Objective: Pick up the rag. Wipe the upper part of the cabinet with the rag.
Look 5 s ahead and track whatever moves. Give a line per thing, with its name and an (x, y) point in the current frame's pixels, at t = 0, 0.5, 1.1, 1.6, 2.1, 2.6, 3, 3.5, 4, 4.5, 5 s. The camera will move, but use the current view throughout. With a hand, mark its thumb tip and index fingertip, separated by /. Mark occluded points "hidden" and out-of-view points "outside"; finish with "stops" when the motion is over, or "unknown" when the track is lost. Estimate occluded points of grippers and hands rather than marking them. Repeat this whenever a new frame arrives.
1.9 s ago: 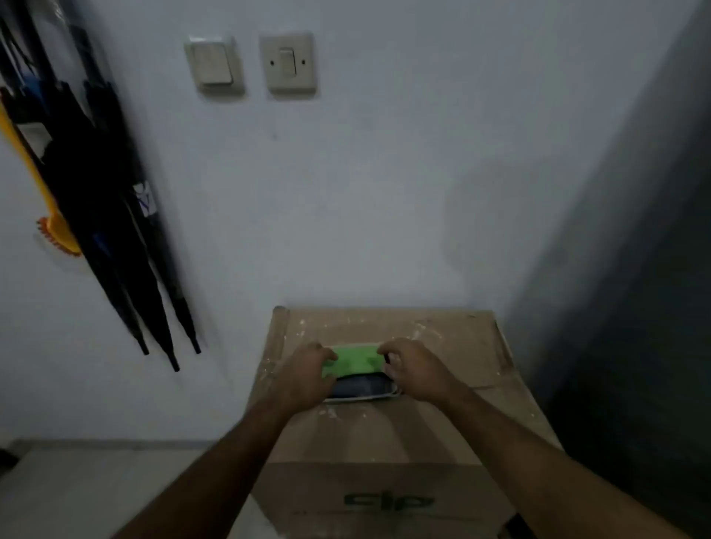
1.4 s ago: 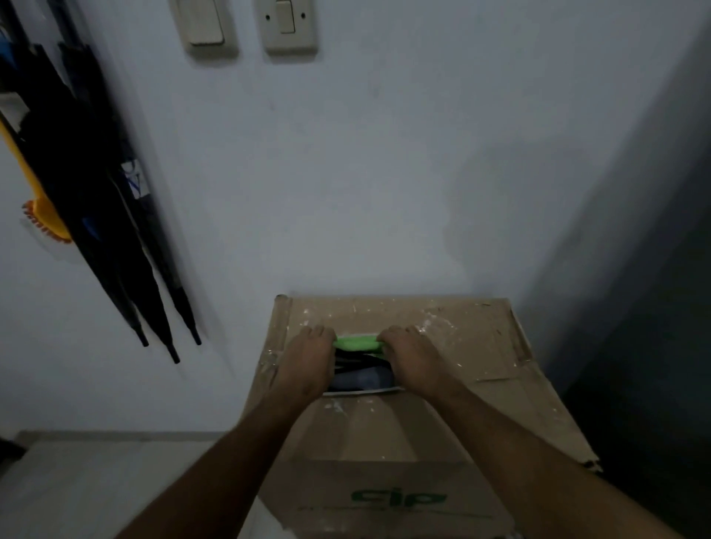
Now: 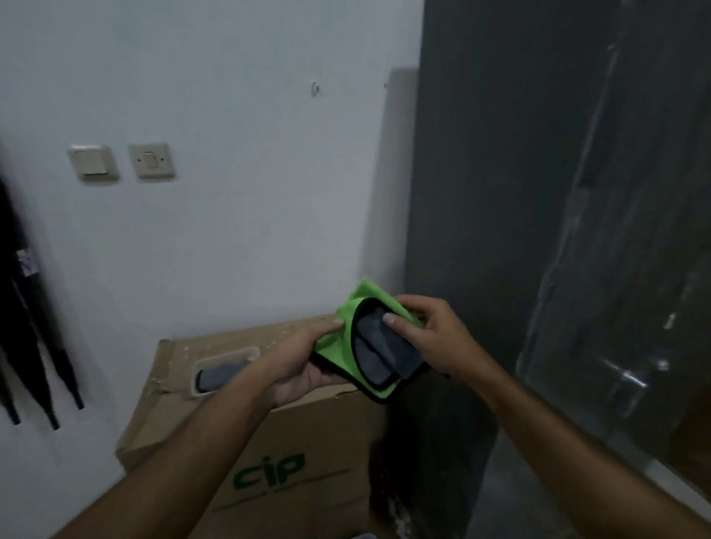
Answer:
green and gray rag: (370, 340) (640, 329) outside outside outside outside outside outside outside outside outside
left hand: (345, 327)/(360, 332) (639, 322)/(629, 314) outside outside outside outside outside outside outside (689, 19)/outside (687, 21)/outside
right hand: (387, 317)/(380, 309) (699, 338)/(666, 323) outside outside outside outside outside outside outside outside outside

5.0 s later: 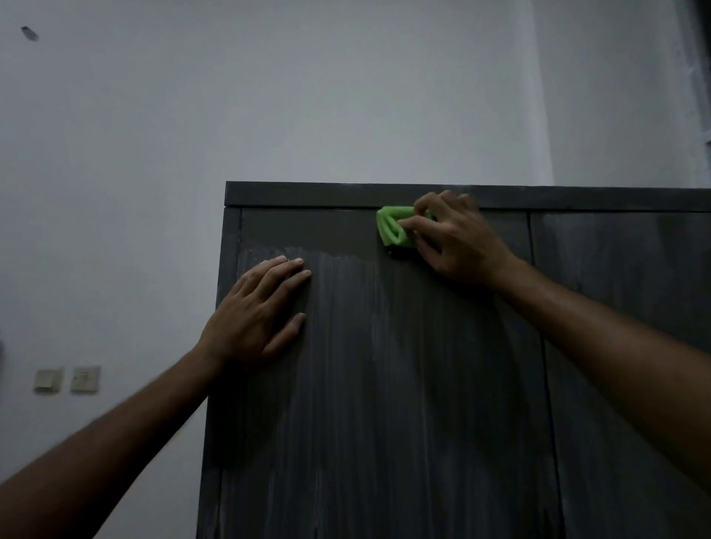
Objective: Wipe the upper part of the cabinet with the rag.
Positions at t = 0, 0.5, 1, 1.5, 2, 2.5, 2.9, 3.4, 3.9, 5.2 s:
green and gray rag: (399, 227) (451, 208) (492, 200) (460, 219) (484, 220) (475, 199) (481, 199) (505, 242) (567, 195) (615, 235)
left hand: (303, 315)/(304, 270) (304, 316)/(305, 271) (303, 316)/(303, 271) (303, 319)/(303, 272) (304, 318)/(303, 271) (305, 318)/(303, 271) (378, 328)/(375, 289) (507, 337)/(506, 299) (498, 340)/(502, 297) (496, 342)/(498, 299)
right hand: (420, 237)/(410, 225) (467, 225)/(442, 213) (460, 215)/(460, 193) (433, 242)/(432, 223) (469, 236)/(469, 214) (478, 210)/(481, 189) (486, 210)/(490, 192) (515, 254)/(501, 240) (577, 202)/(567, 191) (627, 243)/(612, 230)

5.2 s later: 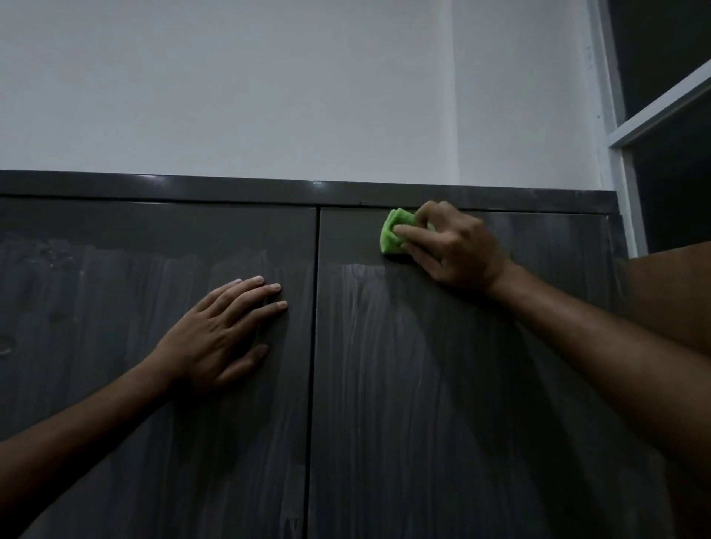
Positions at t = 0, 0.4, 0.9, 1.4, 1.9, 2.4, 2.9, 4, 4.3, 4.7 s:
green and gray rag: (399, 232) (429, 215) (487, 189) (468, 220) (558, 186) (539, 208) (604, 201) (577, 221) (569, 245) (569, 236)
right hand: (406, 241)/(401, 227) (438, 227)/(432, 214) (483, 197)/(487, 186) (478, 231)/(472, 214) (560, 191)/(568, 184) (542, 224)/(544, 206) (603, 211)/(608, 203) (582, 231)/(588, 226) (574, 258)/(574, 250) (574, 246)/(577, 240)

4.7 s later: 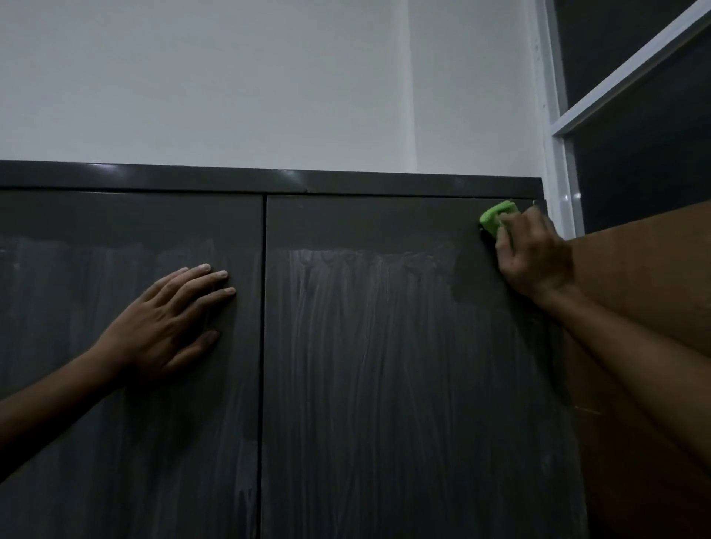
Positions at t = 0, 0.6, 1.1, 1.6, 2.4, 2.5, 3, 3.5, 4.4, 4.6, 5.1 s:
green and gray rag: (499, 219) (540, 241) (537, 215) (545, 192) (496, 217) (456, 247) (428, 259) (409, 229) (361, 279) (354, 253) (332, 297)
right hand: (502, 228)/(506, 222) (540, 246)/(543, 249) (539, 220)/(541, 223) (549, 196)/(550, 205) (494, 223)/(499, 222) (458, 258)/(461, 254) (434, 267)/(433, 262) (408, 237)/(411, 236) (370, 286)/(368, 276) (357, 268)/(356, 260) (339, 321)/(331, 296)

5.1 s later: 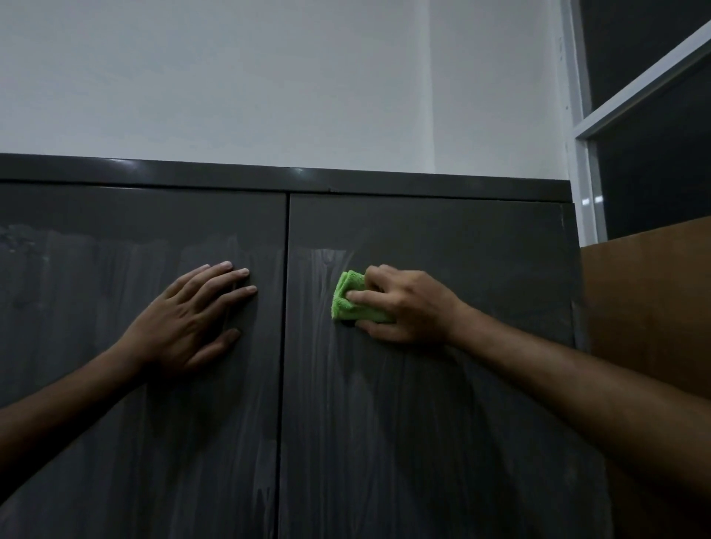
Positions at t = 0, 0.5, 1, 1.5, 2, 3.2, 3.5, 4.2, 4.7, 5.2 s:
green and gray rag: (354, 298) (407, 251) (407, 244) (435, 227) (449, 251) (379, 275) (343, 262) (290, 276) (271, 251) (251, 226)
left hand: (238, 326)/(252, 281) (237, 328)/(250, 281) (237, 328)/(251, 281) (237, 328)/(249, 281) (236, 329)/(251, 282) (237, 329)/(251, 282) (237, 329)/(250, 282) (237, 327)/(248, 283) (179, 344)/(192, 306) (139, 355)/(159, 308)
right hand: (361, 322)/(353, 296) (411, 232)/(407, 217) (416, 254)/(418, 227) (448, 234)/(445, 201) (451, 262)/(448, 248) (389, 283)/(380, 270) (344, 275)/(342, 263) (292, 289)/(293, 280) (273, 258)/(275, 249) (245, 237)/(250, 230)

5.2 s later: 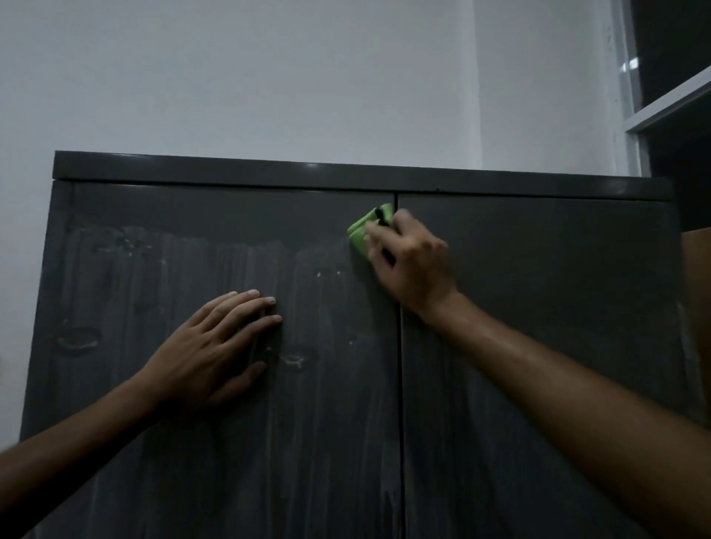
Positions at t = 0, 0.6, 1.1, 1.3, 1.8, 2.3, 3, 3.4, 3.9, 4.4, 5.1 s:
green and gray rag: (372, 229) (328, 238) (311, 238) (278, 262) (296, 218) (222, 308) (169, 309) (136, 329) (135, 236) (108, 230) (68, 190)
left hand: (264, 360)/(275, 312) (264, 361)/(277, 307) (217, 385)/(209, 326) (215, 386)/(206, 326) (169, 428)/(164, 364) (160, 435)/(157, 372) (142, 458)/(138, 393) stops
right hand: (369, 240)/(368, 232) (332, 242)/(332, 235) (307, 261)/(310, 235) (284, 279)/(282, 259) (292, 237)/(295, 218) (235, 328)/(240, 320) (182, 336)/(185, 325) (155, 353)/(153, 338) (145, 252)/(152, 243) (115, 253)/(114, 241) (77, 211)/(73, 202)

